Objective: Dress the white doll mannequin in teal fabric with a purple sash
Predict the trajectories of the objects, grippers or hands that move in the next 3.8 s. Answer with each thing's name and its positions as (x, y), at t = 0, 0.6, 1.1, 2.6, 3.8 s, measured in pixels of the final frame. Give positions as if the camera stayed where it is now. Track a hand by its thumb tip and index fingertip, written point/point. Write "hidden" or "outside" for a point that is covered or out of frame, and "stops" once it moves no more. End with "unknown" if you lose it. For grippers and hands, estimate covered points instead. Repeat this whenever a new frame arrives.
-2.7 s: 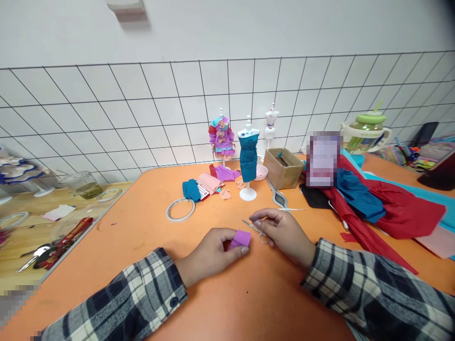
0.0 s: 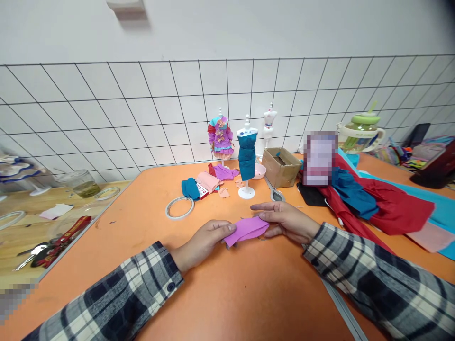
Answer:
purple fabric piece: (247, 229) (233, 232) (237, 230) (248, 215) (217, 224)
left hand: (237, 227)/(236, 244) (228, 223)/(235, 231) (230, 223)/(230, 234) (227, 213)/(221, 198) (217, 207)/(226, 212)
right hand: (256, 217)/(251, 209) (251, 242)/(241, 222) (256, 227)/(247, 208) (258, 211)/(257, 198) (273, 233)/(266, 236)

